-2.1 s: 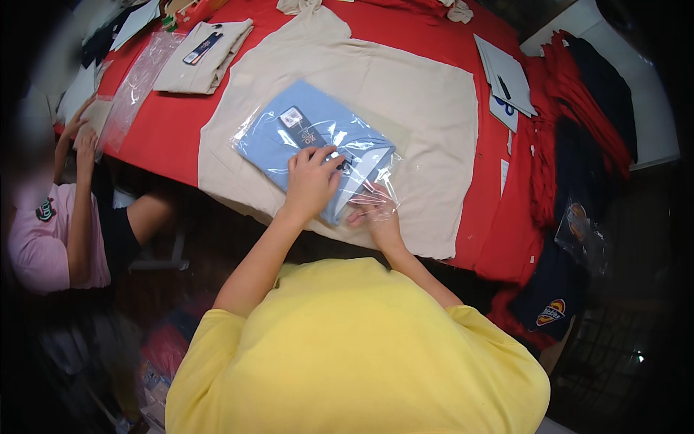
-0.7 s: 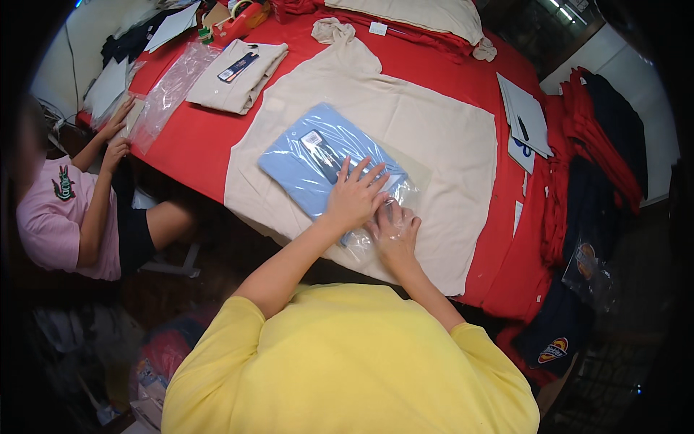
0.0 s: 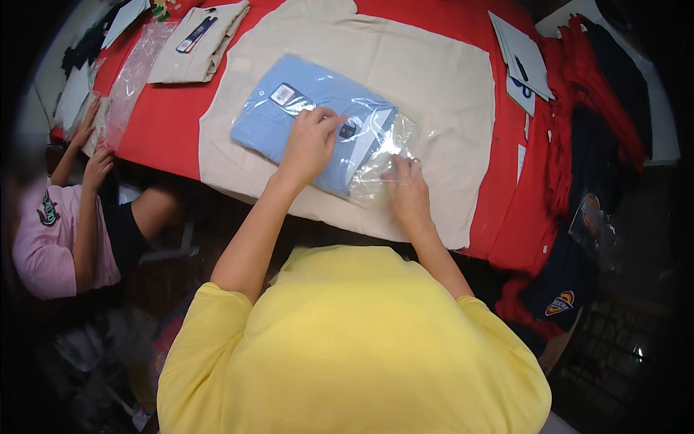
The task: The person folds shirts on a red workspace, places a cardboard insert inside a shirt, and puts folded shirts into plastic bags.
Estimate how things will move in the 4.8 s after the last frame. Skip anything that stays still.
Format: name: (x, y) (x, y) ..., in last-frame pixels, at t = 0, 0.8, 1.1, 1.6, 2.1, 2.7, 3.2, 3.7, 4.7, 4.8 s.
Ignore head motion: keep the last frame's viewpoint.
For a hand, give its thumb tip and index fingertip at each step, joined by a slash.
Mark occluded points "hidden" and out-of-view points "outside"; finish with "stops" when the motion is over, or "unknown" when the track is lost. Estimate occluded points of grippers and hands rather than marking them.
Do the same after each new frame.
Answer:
light blue folded shirt in clear plastic bag: (317, 128) (319, 126) (322, 128) (318, 124) (317, 123) (315, 125) (319, 77) (312, 110) (321, 117) (321, 117)
left hand: (336, 134)/(346, 121) (352, 157)/(358, 138) (352, 158)/(358, 139) (350, 153)/(357, 135) (350, 153)/(357, 133) (352, 149)/(354, 127) (365, 121)/(357, 96) (336, 169)/(347, 156) (347, 181)/(346, 159) (348, 179)/(347, 159)
right hand: (385, 175)/(395, 162) (381, 169)/(395, 162) (395, 169)/(407, 160) (384, 162)/(395, 159) (391, 159)/(407, 153) (384, 144)/(392, 140) (376, 127)/(386, 130) (341, 159)/(340, 153) (390, 166)/(394, 155) (391, 165)/(395, 155)

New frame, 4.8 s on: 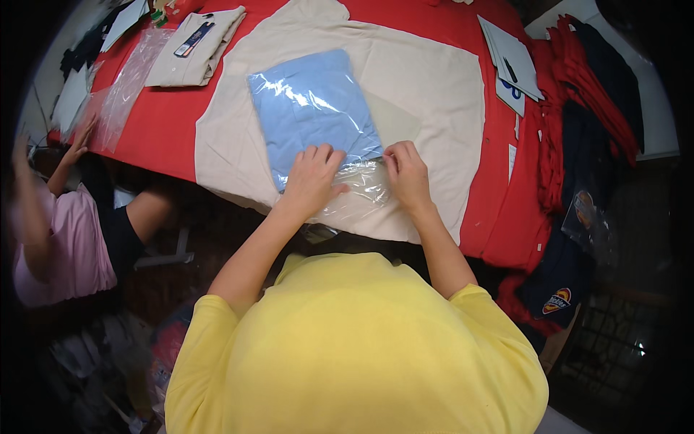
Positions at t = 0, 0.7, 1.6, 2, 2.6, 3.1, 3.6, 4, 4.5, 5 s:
left hand: (342, 179)/(341, 160) (344, 166)/(348, 147) (355, 153)/(365, 140) (357, 159)/(364, 138) (315, 169)/(340, 140) (306, 178)/(325, 140) (302, 169)/(318, 137) (299, 167)/(313, 140) (299, 174)/(310, 142) (307, 181)/(322, 150)
right hand: (384, 165)/(388, 155) (370, 164)/(369, 146) (395, 166)/(392, 147) (397, 171)/(393, 154) (338, 205)/(323, 189) (335, 200)/(329, 189) (335, 194)/(323, 183) (316, 197)/(302, 185) (314, 207)/(298, 195) (319, 211)/(303, 206)

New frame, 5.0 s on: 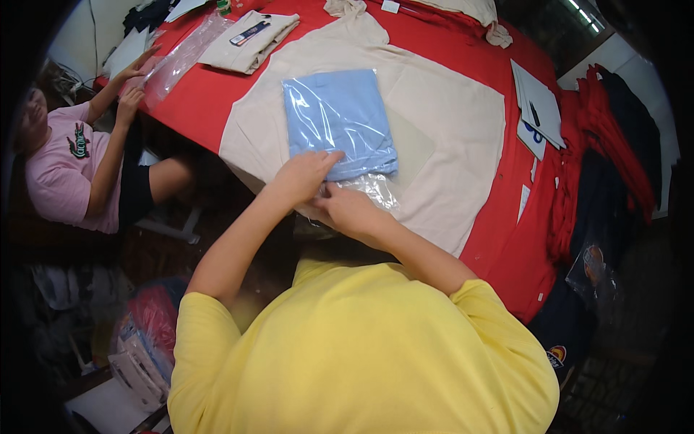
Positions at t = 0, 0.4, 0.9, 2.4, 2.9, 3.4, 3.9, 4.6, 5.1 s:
light blue folded shirt in clear plastic bag: (339, 126) (331, 110) (327, 102) (330, 98) (329, 99) (323, 101) (322, 102) stops
left hand: (318, 180)/(339, 154) (315, 162)/(337, 150) (320, 177)/(332, 152) (320, 165)/(337, 157) (334, 158)/(341, 157) (297, 141)/(301, 128) (287, 126)/(285, 129) (280, 117)/(281, 126) (284, 127)/(277, 123)
right hand: (322, 209)/(309, 201) (339, 94)/(340, 75) (293, 97)/(305, 70) (398, 119)/(390, 113) (393, 160)/(389, 155) (386, 105)/(380, 111) (382, 102)/(378, 108) (377, 100)/(379, 109) (372, 104)/(381, 116)

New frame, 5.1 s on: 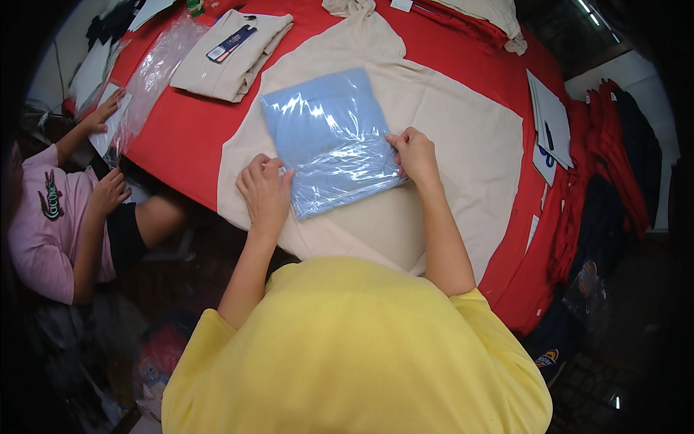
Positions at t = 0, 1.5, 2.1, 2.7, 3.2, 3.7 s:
left hand: (288, 171)/(280, 167) (339, 192)/(334, 159) (340, 188)/(337, 153) (338, 181)/(333, 147) (316, 197)/(297, 162) (323, 198)/(313, 163)
right hand: (389, 138)/(398, 151) (290, 127)/(291, 97) (353, 162)/(359, 138) (350, 144)/(371, 123) (341, 144)/(365, 125) (351, 141)/(367, 125)

